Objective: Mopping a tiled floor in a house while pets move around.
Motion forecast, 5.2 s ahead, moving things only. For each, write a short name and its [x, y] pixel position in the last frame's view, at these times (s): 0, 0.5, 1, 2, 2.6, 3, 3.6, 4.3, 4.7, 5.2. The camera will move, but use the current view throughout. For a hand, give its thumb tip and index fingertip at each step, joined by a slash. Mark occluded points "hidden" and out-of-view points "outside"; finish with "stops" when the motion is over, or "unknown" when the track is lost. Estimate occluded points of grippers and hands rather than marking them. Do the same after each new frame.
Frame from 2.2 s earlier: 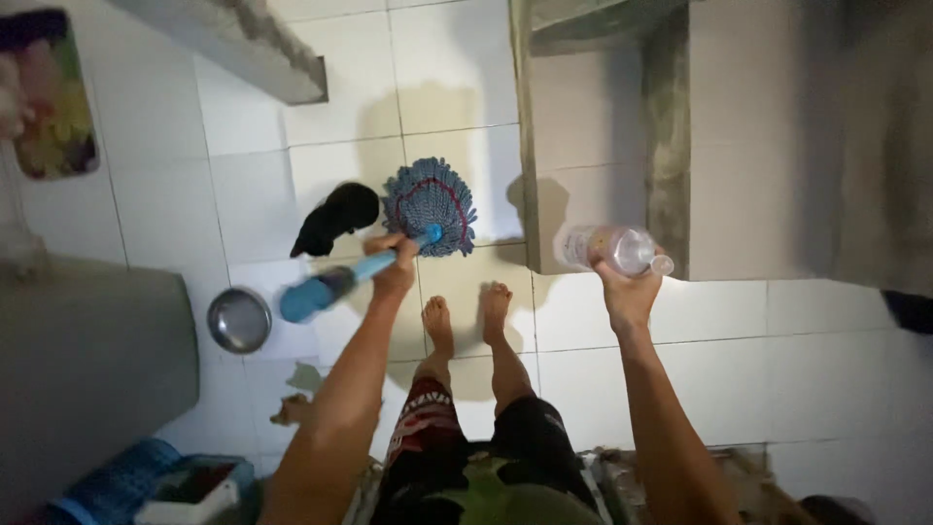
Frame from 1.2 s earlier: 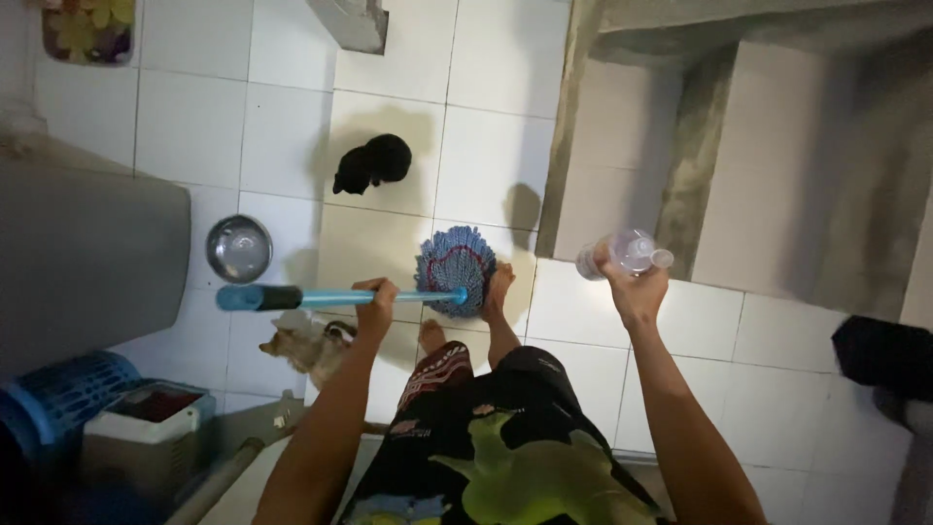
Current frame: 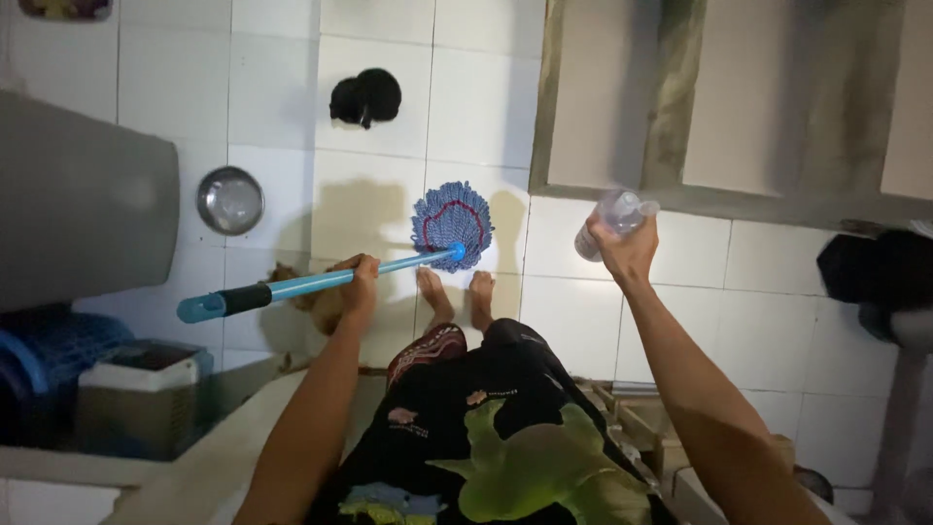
blue string mop: [350, 274] [380, 304] [377, 308] [368, 282] [373, 259] [365, 269] [356, 277] [331, 295] stops
clear pinkish plastic bottle: [609, 222] [622, 240] [615, 252] [535, 261] [531, 267] [533, 271] [515, 273] [452, 259] [442, 259] [442, 254]
left hand: [372, 258]/[373, 275] [401, 287]/[402, 303] [402, 288]/[403, 303] [317, 282]/[325, 295] [341, 248]/[341, 264] [337, 262]/[335, 278] [333, 274]/[325, 288] [319, 293]/[315, 311] [317, 294]/[316, 309] [322, 286]/[318, 302]
right hand: [590, 222]/[627, 205] [601, 239]/[638, 222] [595, 249]/[631, 234] [521, 257]/[554, 251] [515, 265]/[548, 256] [515, 271]/[547, 257] [500, 277]/[528, 258] [440, 269]/[465, 245] [430, 274]/[451, 243] [434, 271]/[453, 244]

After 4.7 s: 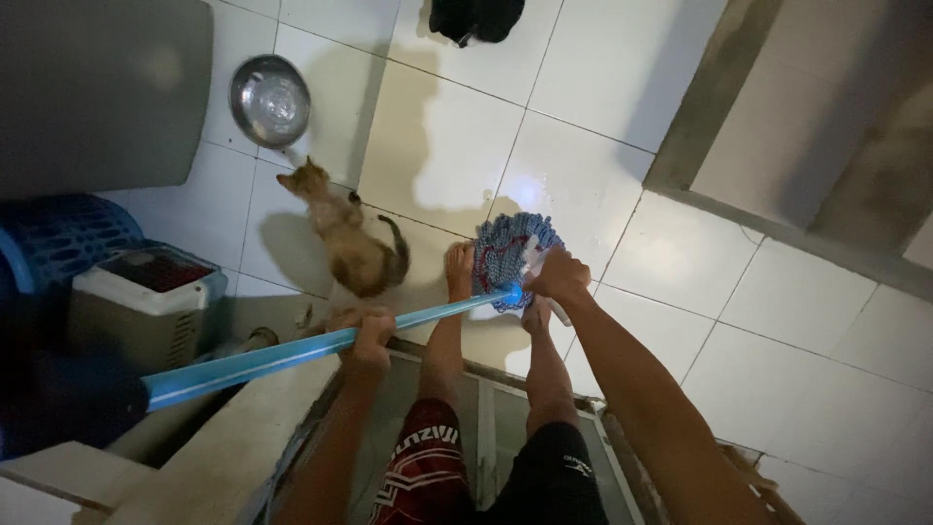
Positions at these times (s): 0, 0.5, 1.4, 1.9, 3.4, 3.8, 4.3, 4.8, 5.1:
blue string mop: [394, 322] [399, 310] [558, 250] [588, 241] outside outside [723, 427] [776, 484] [754, 485]
clear pinkish plastic bottle: [544, 280] [547, 274] outside outside stops
left hand: [380, 316]/[375, 338] [387, 302]/[378, 324] [543, 224]/[529, 238] [582, 218]/[575, 235] outside outside [698, 383]/[725, 346] [754, 469]/[739, 451] [714, 444]/[691, 429]
right hand: [522, 294]/[556, 255] [528, 292]/[560, 258] outside [932, 241]/outside unknown

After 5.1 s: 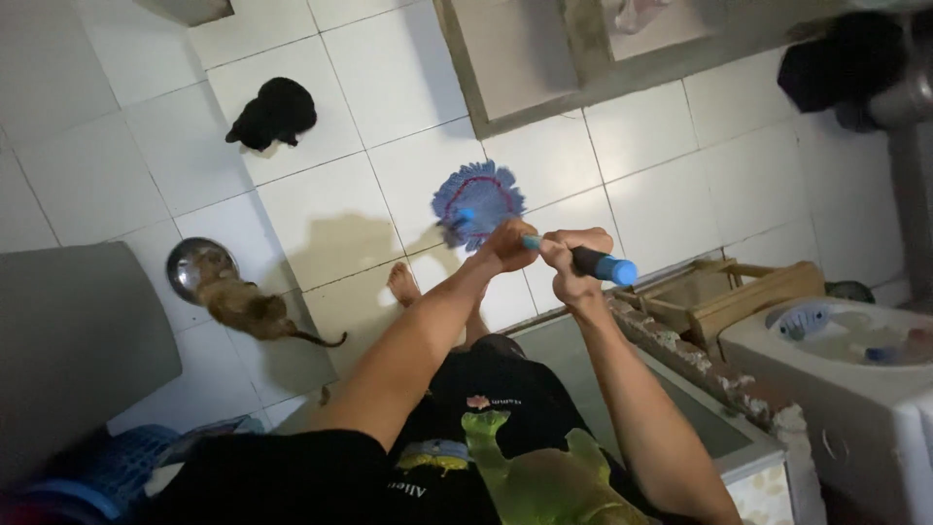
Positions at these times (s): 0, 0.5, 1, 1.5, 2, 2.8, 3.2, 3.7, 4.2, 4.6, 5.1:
blue string mop: [525, 241] [489, 179] [480, 192] [378, 203] [352, 246] [314, 208] [440, 222] [466, 238] [474, 209] [608, 130] [569, 176]
left hand: [543, 247]/[529, 249] [510, 184]/[500, 196] [506, 204]/[502, 211] [407, 218]/[399, 221] [390, 248]/[381, 254] [353, 217]/[346, 220] [476, 224]/[468, 230] [491, 248]/[482, 252] [484, 215]/[480, 224] [611, 145]/[604, 151] [564, 177]/[561, 190]
right hand: [549, 241]/[562, 263] [517, 185]/[528, 214] [515, 171]/[536, 202] [406, 201]/[426, 224] [355, 244]/[382, 263] [329, 206]/[348, 228] [455, 212]/[468, 246] [480, 243]/[498, 267] [522, 193]/[541, 211] [686, 104]/[705, 123] [638, 138]/[653, 145]

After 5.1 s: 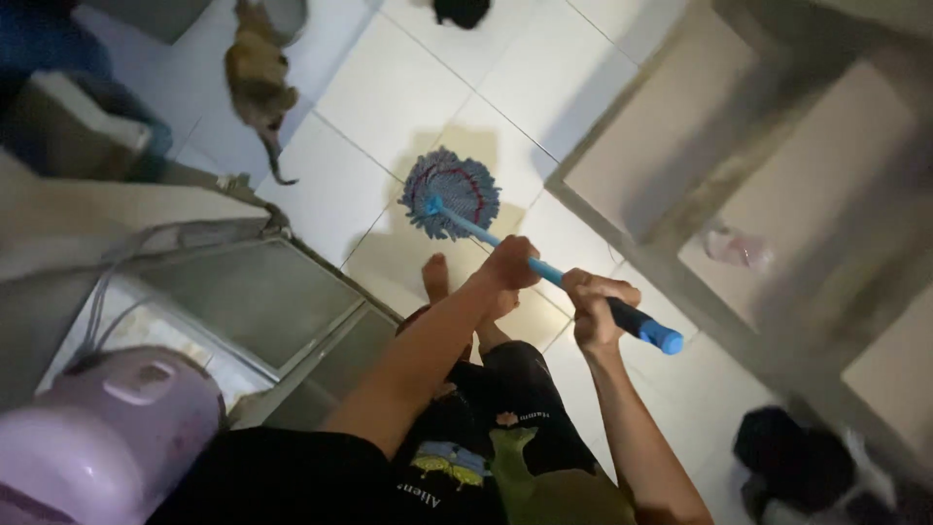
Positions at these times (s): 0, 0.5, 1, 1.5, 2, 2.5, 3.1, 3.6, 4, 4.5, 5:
blue string mop: [532, 264] [385, 186] [332, 161] [408, 184] [328, 183] [338, 189] [330, 153] [347, 162] [335, 140] [301, 171] [383, 150]
left hand: [537, 267]/[524, 271] [416, 191]/[412, 197] [374, 167]/[377, 164] [465, 181]/[457, 187] [366, 189]/[366, 182] [387, 186]/[380, 197] [380, 155]/[373, 146] [399, 166]/[392, 168] [388, 148]/[381, 142] [355, 168]/[349, 177] [422, 156]/[417, 157]
right hand: [588, 292]/[592, 311] [402, 171]/[425, 192] [333, 149]/[351, 170] [378, 194]/[398, 218] [330, 163]/[351, 177] [334, 168]/[357, 187] [308, 139]/[335, 156] [332, 127]/[358, 148] [305, 91]/[330, 106] [286, 145]/[319, 160] [399, 127]/[412, 147]

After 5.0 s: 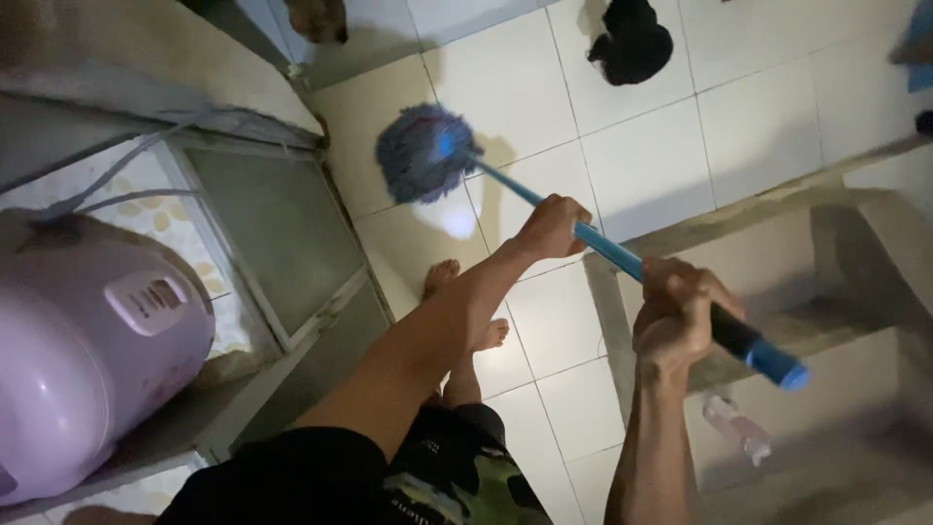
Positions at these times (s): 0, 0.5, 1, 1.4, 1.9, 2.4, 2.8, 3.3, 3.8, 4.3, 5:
blue string mop: [579, 230] [530, 230] [567, 215] [595, 235] [607, 302] [729, 382] [671, 407] [692, 479] [617, 468] [665, 505] [526, 407]
left hand: [580, 235]/[574, 233] [546, 233]/[530, 236] [570, 225]/[562, 222] [595, 242]/[587, 237] [597, 306]/[598, 300] [706, 367]/[711, 354] [663, 396]/[651, 384] [696, 441]/[681, 431] [612, 430]/[602, 430] [667, 456]/[658, 451] [531, 364]/[518, 371]
right hand: [680, 276]/[673, 299] [602, 281]/[613, 310] [659, 272]/[657, 298] [689, 285]/[687, 314] [725, 368]/[716, 379] [857, 479]/[849, 495] [744, 447]/[745, 458] outside outside outside [606, 521]/outside

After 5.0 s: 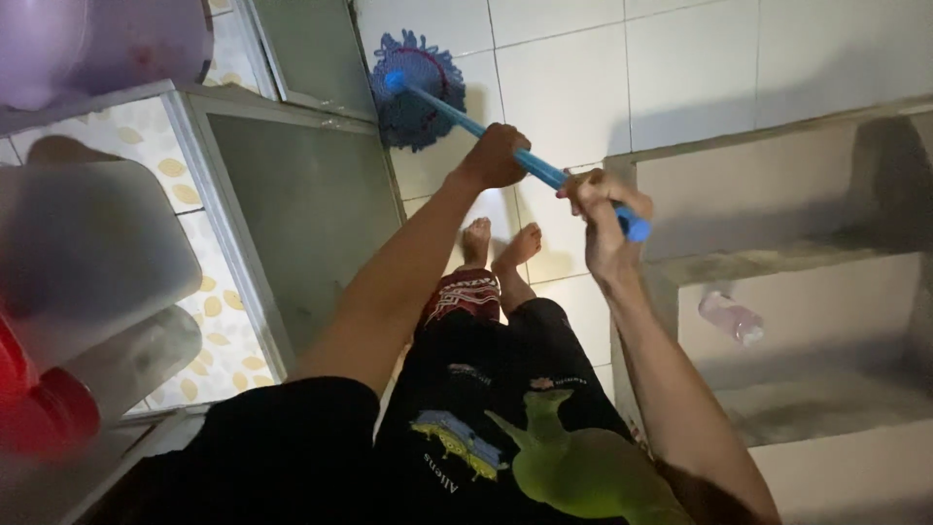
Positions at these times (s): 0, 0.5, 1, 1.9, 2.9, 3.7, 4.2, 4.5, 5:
blue string mop: [519, 156] [551, 192] [582, 202] [665, 256] [715, 277] [726, 290] [668, 239] [608, 239] [706, 272]
left hand: [530, 162]/[515, 168] [568, 194]/[563, 198] [597, 207]/[584, 207] [650, 260]/[639, 253] [693, 283]/[678, 273] [709, 297]/[701, 288] [662, 242]/[652, 240] [608, 244]/[595, 242] [686, 274]/[685, 272]
right hand: [587, 199]/[586, 227] [648, 183]/[654, 220] [653, 264]/[662, 295] [730, 352]/[715, 366] [801, 379]/[789, 396] [846, 357]/[830, 374] [779, 297]/[772, 326] [719, 279]/[710, 303] [864, 337]/[825, 360]

